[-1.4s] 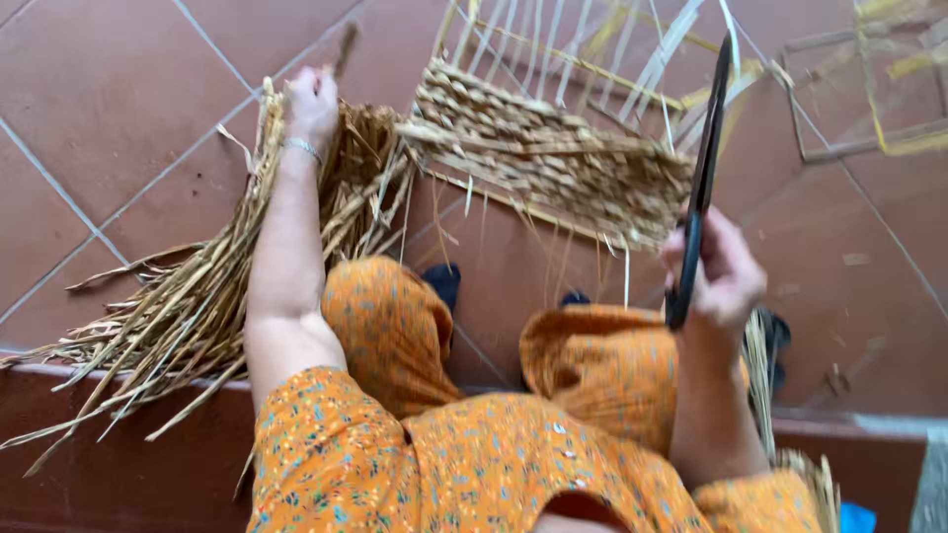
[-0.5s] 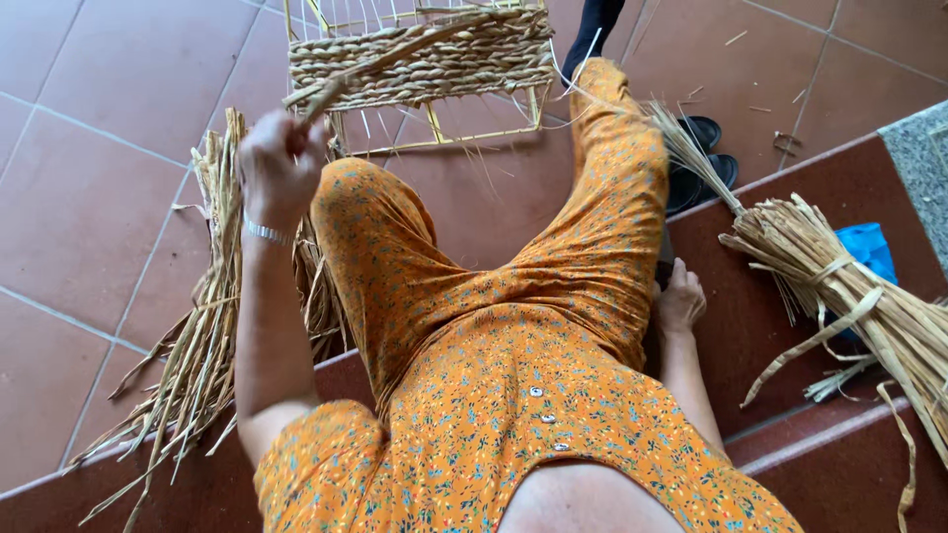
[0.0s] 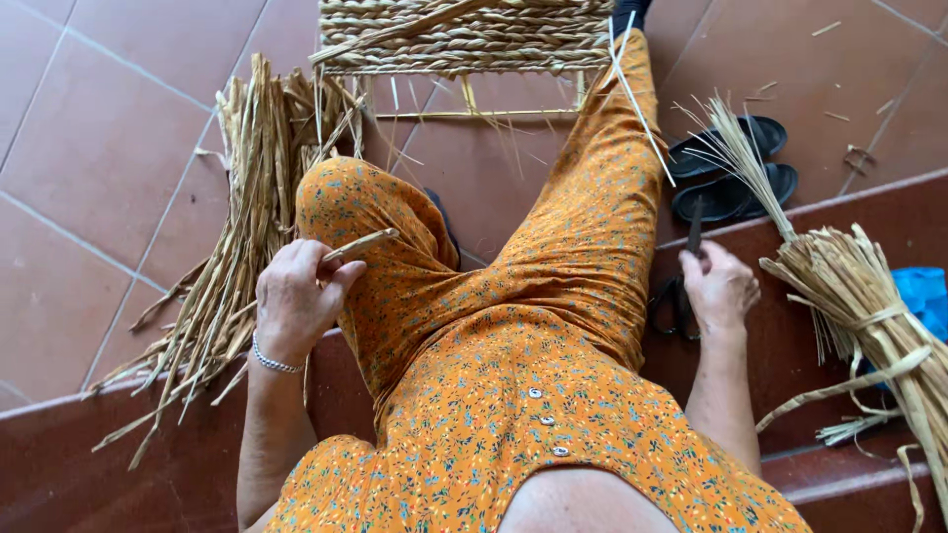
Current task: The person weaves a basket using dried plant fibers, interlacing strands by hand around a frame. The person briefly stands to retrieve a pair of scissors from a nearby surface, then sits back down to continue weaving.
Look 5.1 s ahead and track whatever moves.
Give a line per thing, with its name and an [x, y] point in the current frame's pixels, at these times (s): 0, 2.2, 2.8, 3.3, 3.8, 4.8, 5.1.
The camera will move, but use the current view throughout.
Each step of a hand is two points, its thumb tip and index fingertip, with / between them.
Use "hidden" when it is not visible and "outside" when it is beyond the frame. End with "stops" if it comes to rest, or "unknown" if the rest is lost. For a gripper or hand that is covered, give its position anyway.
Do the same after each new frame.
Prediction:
partly woven basket on a yellow frame: [467, 37] outside [508, 152] [487, 152] [494, 166] [485, 173] [488, 181]
dried fiber strand: [353, 247] [336, 56] [332, 139] [211, 96] [345, 109] [562, 132] [567, 147]
left hand: [361, 267]/[330, 268] outside [348, 148]/[354, 152] [202, 56]/[230, 65] outside [557, 125]/[549, 121] [563, 152]/[556, 143]
right hand: [683, 253]/[697, 244] outside [649, 161]/[667, 156] [625, 169]/[637, 153] [604, 200]/[650, 143] [582, 141]/[584, 137] [583, 150]/[585, 145]

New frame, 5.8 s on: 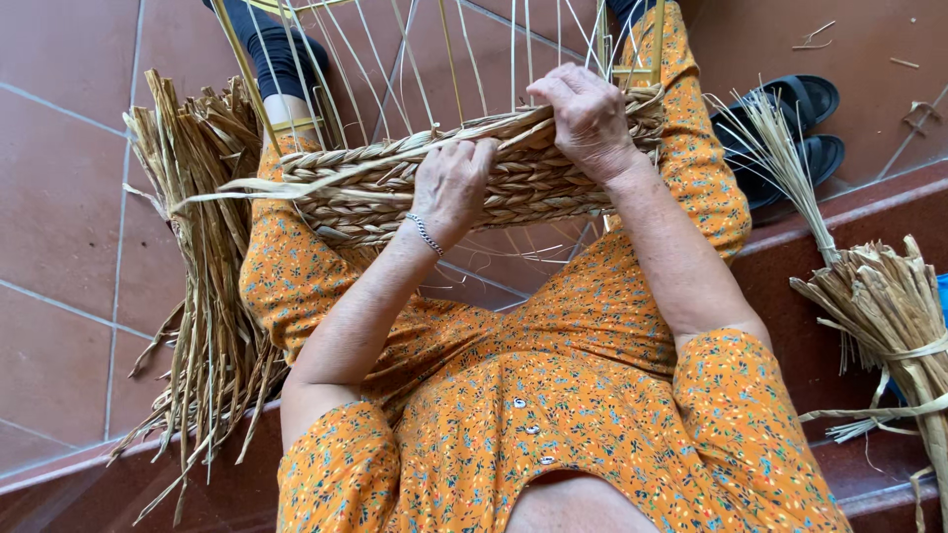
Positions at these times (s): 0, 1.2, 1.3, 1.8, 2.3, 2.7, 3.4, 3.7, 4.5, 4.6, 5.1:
partly woven basket on a yellow frame: [481, 166] [472, 158] [472, 158] [471, 158] [476, 158] [483, 160] [479, 160] [480, 158] [482, 144] [484, 151] [489, 158]
dried fiber strand: [393, 155] [380, 132] [364, 111] [342, 108] [370, 149] [370, 162] [367, 76] hidden hidden hidden hidden
left hand: [478, 162]/[489, 144] [499, 141]/[493, 108] [491, 120]/[450, 54] [470, 126]/[472, 53] [489, 190]/[471, 136] [465, 132]/[469, 112] [472, 127]/[491, 136] [493, 135]/[484, 104] [455, 159]/[454, 150] [440, 137]/[442, 130] [500, 48]/[496, 42]
right hand: [552, 84]/[538, 78] [531, 110]/[527, 105] [530, 119]/[529, 113] [522, 104]/[530, 105] [531, 88]/[530, 62] [527, 127]/[519, 109] [523, 101]/[523, 96] [522, 110]/[518, 109] [515, 89]/[505, 77] [520, 111]/[509, 93] [523, 106]/[520, 97]

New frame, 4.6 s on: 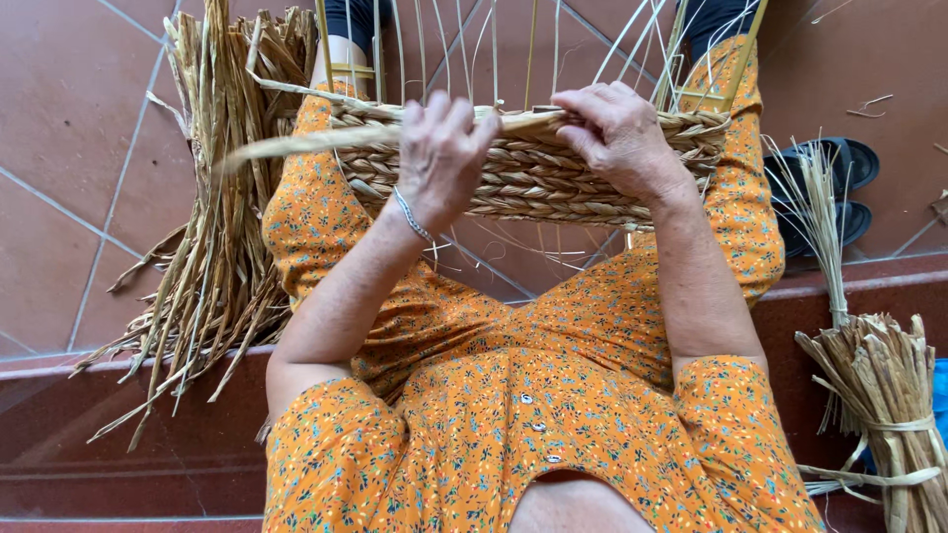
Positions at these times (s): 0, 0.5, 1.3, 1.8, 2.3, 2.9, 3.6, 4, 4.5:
left hand: [488, 128]/[491, 122] [562, 64]/[559, 58] [499, 109]/[490, 101] [453, 162]/[432, 112] [444, 88]/[453, 60] [528, 85]/[533, 44] [435, 91]/[429, 103] [360, 65]/[363, 79] [314, 48]/[330, 40]
right hand: [568, 123]/[563, 103] [571, 121]/[570, 112] [551, 92]/[552, 95] [573, 84]/[580, 58] [546, 130]/[543, 112] [535, 113]/[543, 114] [621, 107]/[617, 88] [729, 98]/[740, 85] [728, 93]/[737, 75]

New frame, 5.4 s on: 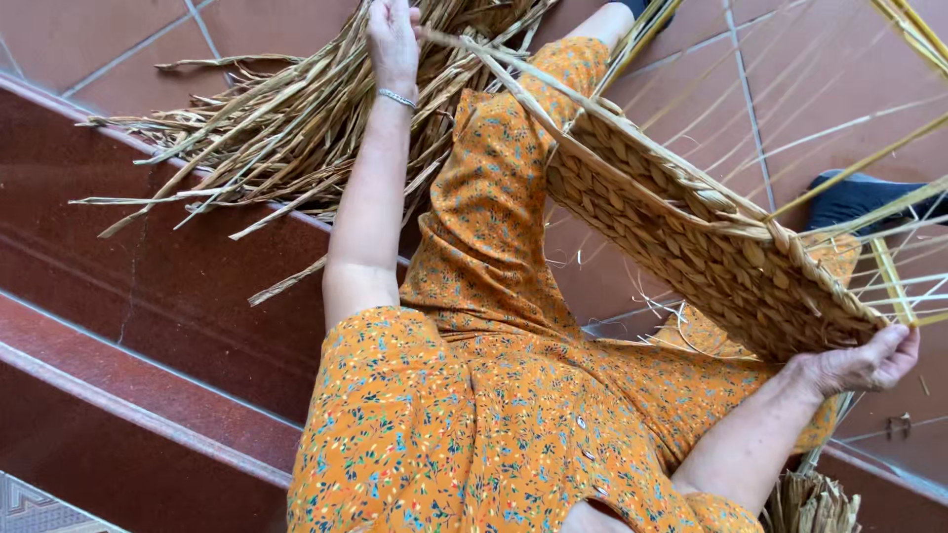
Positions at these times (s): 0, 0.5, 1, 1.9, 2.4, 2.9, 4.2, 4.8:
partly woven basket on a yellow frame: [718, 237] [734, 246] [657, 224] [650, 207] [654, 209] [655, 212] [665, 219] [662, 218]
dried fiber strand: hidden [428, 33] outside [549, 101] [584, 120] [543, 101] [490, 57] [494, 80]
left hand: outside outside outside [600, 184]/[621, 165] [591, 147]/[575, 123] [673, 134]/[667, 125] [549, 135]/[568, 129] [658, 138]/[663, 99]
right hand: [919, 323]/[925, 315] [930, 347]/[927, 337] [852, 330]/[881, 334] [683, 175]/[686, 173] [658, 212]/[672, 179] [680, 176]/[684, 171] [687, 156]/[673, 139] [673, 177]/[673, 165]

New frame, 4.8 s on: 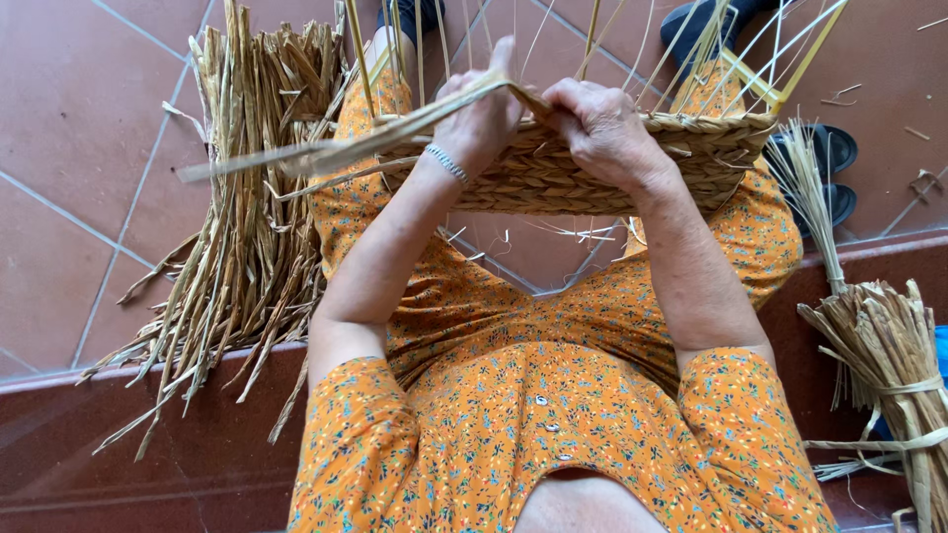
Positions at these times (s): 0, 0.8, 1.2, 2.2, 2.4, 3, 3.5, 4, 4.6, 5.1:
partly woven basket on a yellow frame: [575, 151] [579, 151] [583, 154] [588, 153] [589, 146] [586, 153] [590, 154] [593, 151] stops
left hand: [528, 90]/[509, 58] [477, 115]/[441, 40] [459, 150]/[449, 148] [448, 94]/[449, 73] [499, 110]/[504, 89] [472, 128]/[498, 131] [433, 135]/[442, 120] [425, 118]/[432, 111] [425, 98]/[446, 119] [433, 126]/[401, 63]
right hand: [554, 113]/[547, 104] [524, 117]/[521, 115] [533, 90]/[537, 97] [525, 118]/[523, 104] [526, 109]/[526, 97] [517, 104]/[518, 98] [517, 99]/[535, 70] [506, 122]/[502, 110] [510, 99]/[507, 93] [498, 104]/[505, 109]

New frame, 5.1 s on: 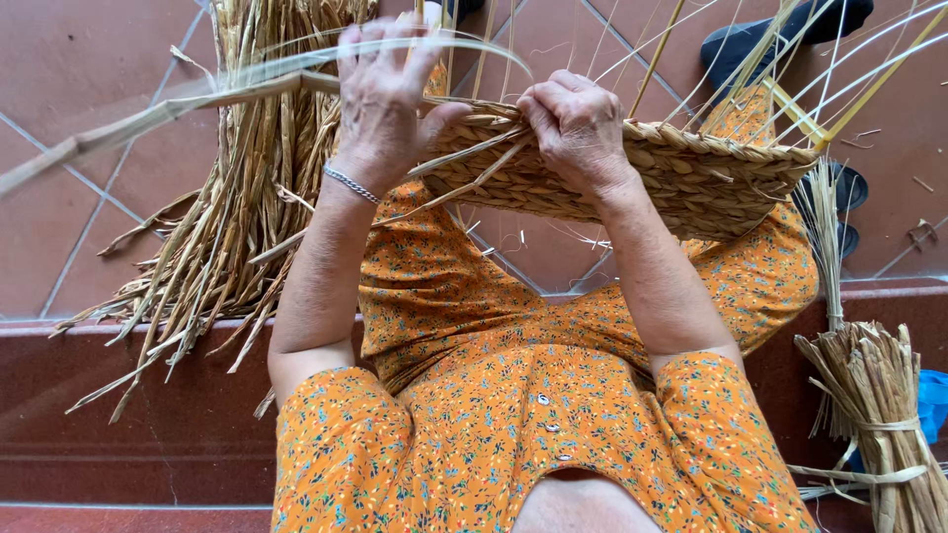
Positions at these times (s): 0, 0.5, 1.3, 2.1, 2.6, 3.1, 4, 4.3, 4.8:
partly woven basket on a yellow frame: [619, 155] [617, 160] [624, 154] [625, 160] [626, 160] [587, 163] [632, 163] [631, 157] [631, 151]
left hand: [458, 111]/[435, 41] [478, 177]/[437, 149] [518, 79]/[514, 79] [445, 95]/[442, 91] [432, 165]/[413, 155] [426, 125]/[427, 124] [482, 103]/[472, 100] [407, 72]/[444, 89] [452, 100]/[433, 76]
right hand: [525, 98]/[531, 104] [533, 72]/[563, 66] [538, 100]/[535, 89] [515, 95]/[520, 105] [508, 92]/[503, 86] [476, 103]/[480, 92] [519, 97]/[518, 89] [501, 84]/[507, 83] [511, 85]/[516, 92]

